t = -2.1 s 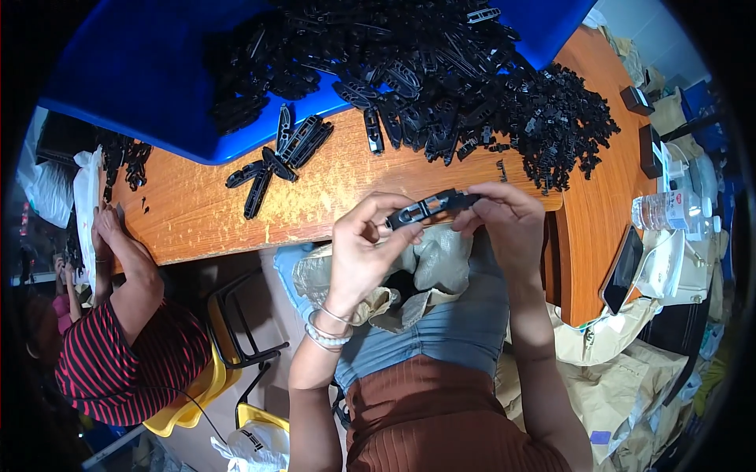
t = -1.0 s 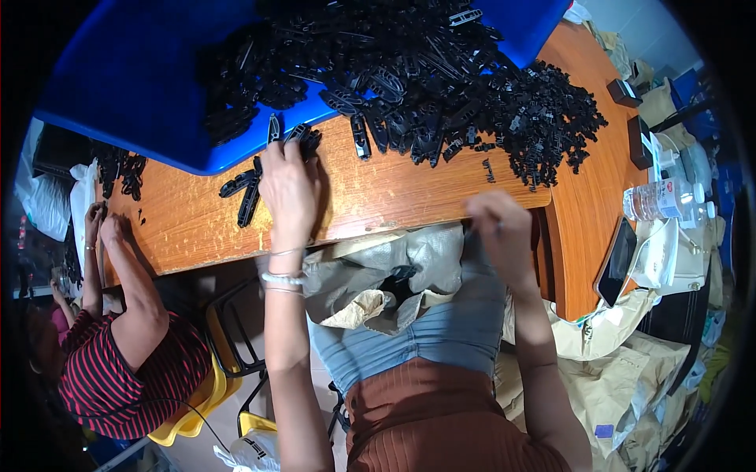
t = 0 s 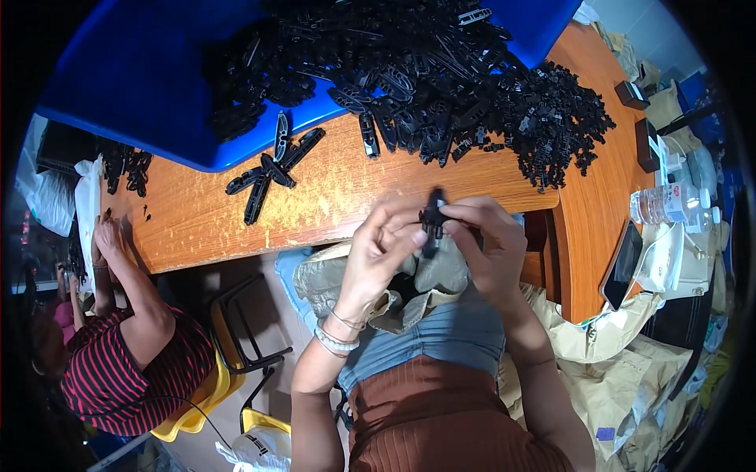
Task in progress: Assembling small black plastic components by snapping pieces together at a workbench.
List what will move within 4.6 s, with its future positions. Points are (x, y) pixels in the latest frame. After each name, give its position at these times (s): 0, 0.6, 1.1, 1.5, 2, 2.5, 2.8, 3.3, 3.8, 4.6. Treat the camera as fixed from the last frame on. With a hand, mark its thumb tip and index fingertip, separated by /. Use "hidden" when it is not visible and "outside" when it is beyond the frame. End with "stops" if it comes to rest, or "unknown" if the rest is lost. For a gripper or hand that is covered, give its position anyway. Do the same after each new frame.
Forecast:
black oblong plastic clip: (433, 221) (413, 238) hidden hidden hidden hidden hidden hidden hidden hidden
black oblong plastic clip: (302, 149) (302, 149) (310, 140) (345, 174) (397, 221) (405, 226) (412, 228) (410, 230) hidden hidden
black oblong plastic clip: (282, 136) (282, 136) (282, 136) (282, 136) (282, 136) (282, 136) (282, 136) (282, 136) (310, 138) (406, 202)
small black plastic insert: hidden hidden hidden (464, 156) (412, 215) hidden hidden hidden hidden hidden
left hand: (422, 246)/(415, 210) (421, 251)/(420, 234) (322, 161)/(312, 146) (349, 185)/(338, 177) (394, 232)/(390, 215) (405, 238)/(399, 215) (408, 239)/(403, 216) (411, 238)/(406, 223) (302, 151)/(300, 132) (406, 212)/(399, 197)
right hand: (450, 228)/(446, 213) (440, 245)/(435, 224) (451, 253)/(445, 241) (471, 158)/(474, 154) (428, 218)/(423, 210) (441, 221)/(442, 216) (444, 225)/(445, 218) (430, 242)/(423, 222) (464, 182)/(463, 176) (466, 178)/(474, 171)

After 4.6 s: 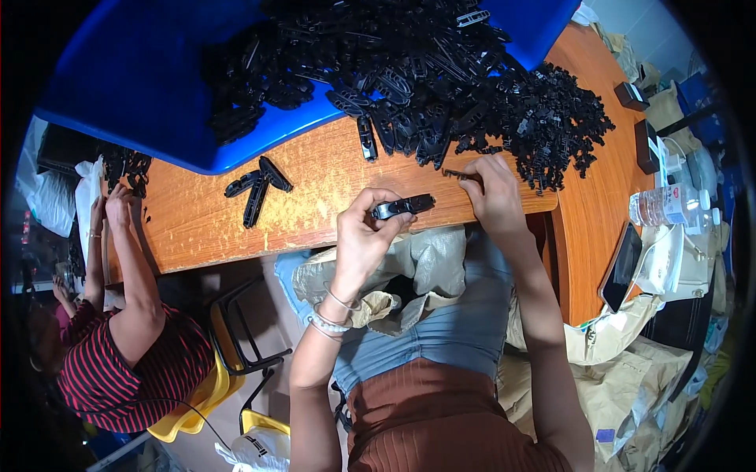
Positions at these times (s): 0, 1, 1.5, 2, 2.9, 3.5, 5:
black oblong plastic clip: (403, 206) (408, 234) (407, 241) hidden hidden hidden hidden
black oblong plastic clip: (255, 203) (255, 203) (255, 203) (290, 201) (366, 201) (404, 237) hidden
black oblong plastic clip: (243, 184) (243, 184) (243, 184) (242, 177) (313, 188) (313, 188) (414, 231)
black oblong plastic clip: (275, 175) (275, 175) (275, 175) (281, 173) (322, 153) stops
small black plastic insert: (458, 175) (415, 229) hidden hidden hidden hidden hidden
left hand: (404, 216)/(396, 200) (418, 248)/(412, 214) (408, 250)/(406, 235) (303, 188)/(279, 159) (367, 212)/(357, 196) (408, 249)/(408, 232) (415, 244)/(415, 219)
right hand: (464, 181)/(472, 174) (431, 231)/(422, 220) (430, 250)/(422, 227) (473, 192)/(468, 183) (465, 182)/(460, 176) (429, 250)/(422, 231) (441, 232)/(437, 221)

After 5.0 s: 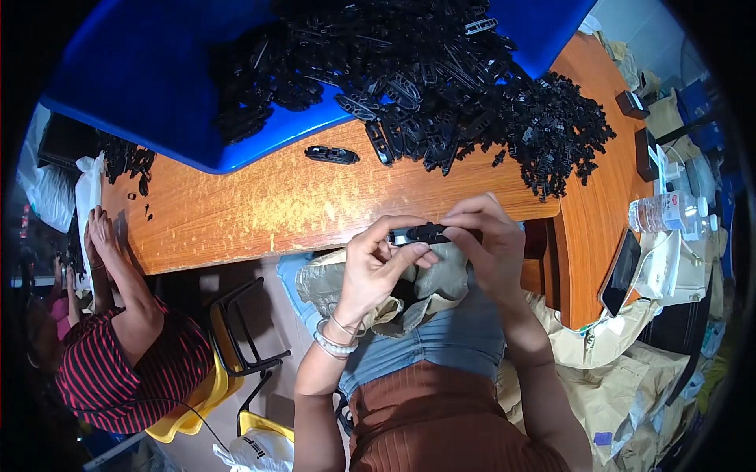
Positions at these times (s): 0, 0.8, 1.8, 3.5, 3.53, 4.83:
black oblong plastic clip: (422, 235) (417, 266) hidden hidden hidden hidden
black oblong plastic clip: (332, 155) (332, 155) (423, 223) hidden hidden hidden
pile of small black plastic inserts: (556, 131) (556, 131) (556, 131) (574, 122) (574, 122) (542, 135)
left hand: (423, 247)/(423, 222) (386, 202)/(390, 200) (425, 235)/(418, 216) (486, 136)/(483, 103) (483, 138)/(481, 107) (411, 217)/(410, 202)
right hand: (448, 236)/(445, 224) (444, 261)/(437, 246) (474, 194)/(462, 188) (509, 121)/(522, 105) (507, 121)/(520, 106) (473, 170)/(471, 162)

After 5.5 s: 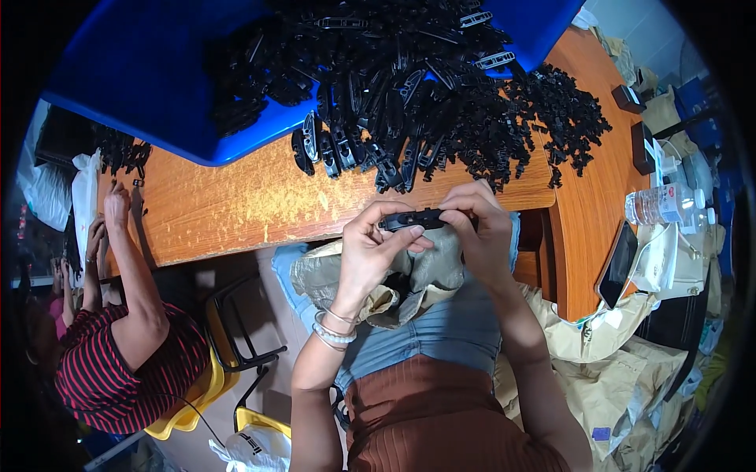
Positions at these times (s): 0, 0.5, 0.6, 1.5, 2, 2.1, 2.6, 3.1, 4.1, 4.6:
black oblong plastic clip: (390, 172) (390, 172) (390, 172) (393, 199) (411, 231) (412, 232) (411, 268) hidden hidden hidden
black oblong plastic clip: hidden hidden hidden hidden (408, 167) (408, 167) (408, 167) (394, 190) (415, 236) hidden
left hand: (415, 229)/(412, 211) (417, 239)/(415, 222) (418, 240)/(417, 226) (389, 215)/(379, 196) (415, 240)/(411, 218) (411, 240)/(407, 220) (410, 203)/(408, 197) (387, 203)/(374, 196) (415, 245)/(415, 232) (406, 154)/(393, 146)
right hand: (444, 212)/(444, 208) (432, 243)/(425, 222) (435, 241)/(427, 224) (462, 172)/(465, 161) (436, 227)/(437, 219) (433, 229)/(434, 217) (438, 257)/(428, 241) (467, 147)/(467, 140) (433, 247)/(429, 224) (442, 175)/(440, 167)

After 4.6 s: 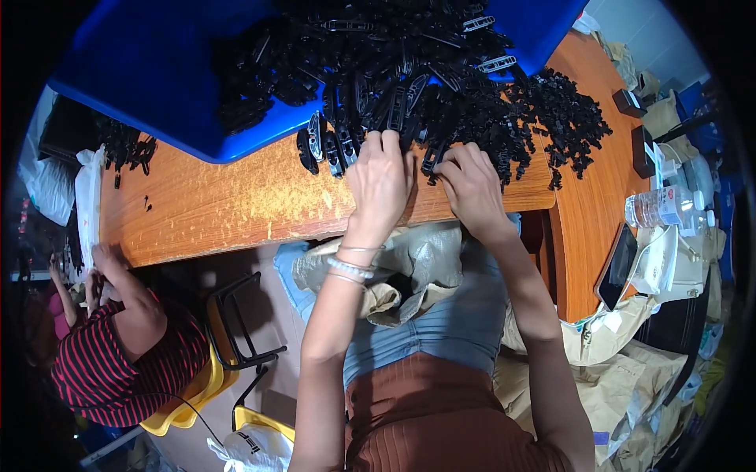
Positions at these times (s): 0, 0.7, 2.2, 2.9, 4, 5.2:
black oblong plastic clip: hidden (441, 158) (443, 157) (431, 175) (422, 218) hidden
black oblong plastic clip: hidden hidden hidden hidden (434, 147) (407, 184)
left hand: (409, 154)/(396, 146) (399, 207)/(419, 172) (443, 170)/(438, 157) (424, 183)/(412, 165) (423, 227)/(425, 214) (415, 195)/(399, 180)
right hand: (444, 176)/(442, 168) (460, 189)/(460, 180) (450, 227)/(445, 215) (472, 159)/(474, 156) (442, 227)/(438, 207) (460, 180)/(458, 171)

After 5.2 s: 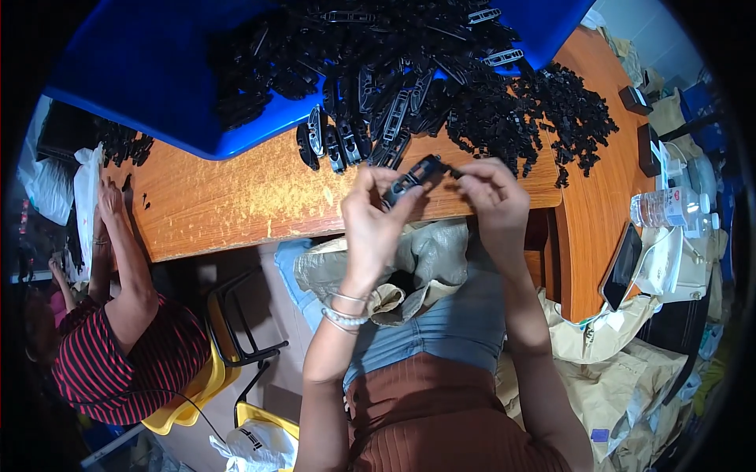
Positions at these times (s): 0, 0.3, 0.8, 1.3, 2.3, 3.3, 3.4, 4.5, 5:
black oblong plastic clip: (411, 182) (434, 200) (418, 208) (426, 242) hidden hidden hidden hidden hidden
black oblong plastic clip: (393, 155) (393, 155) (393, 155) (393, 155) (415, 180) (427, 213) (425, 215) (424, 238) hidden
small black plastic insert: (455, 172) (445, 194) hidden hidden hidden hidden hidden hidden hidden
small black plastic insert: hidden (434, 164) (434, 164) (434, 164) (440, 187) (441, 211) (439, 213) hidden hidden
left hand: (419, 192)/(403, 177) (434, 215)/(427, 186) (429, 217)/(423, 200) (408, 205)/(408, 201) (403, 201)/(397, 187) (419, 228)/(411, 193) (420, 228)/(410, 190) (428, 247)/(420, 235) (388, 163)/(379, 154)
right hand: (466, 178)/(464, 167) (454, 194)/(448, 184) (453, 206)/(450, 193) (450, 236)/(442, 230) (451, 192)/(445, 176) (453, 210)/(448, 204) (452, 213)/(448, 206) (441, 249)/(439, 230) (483, 188)/(482, 181)

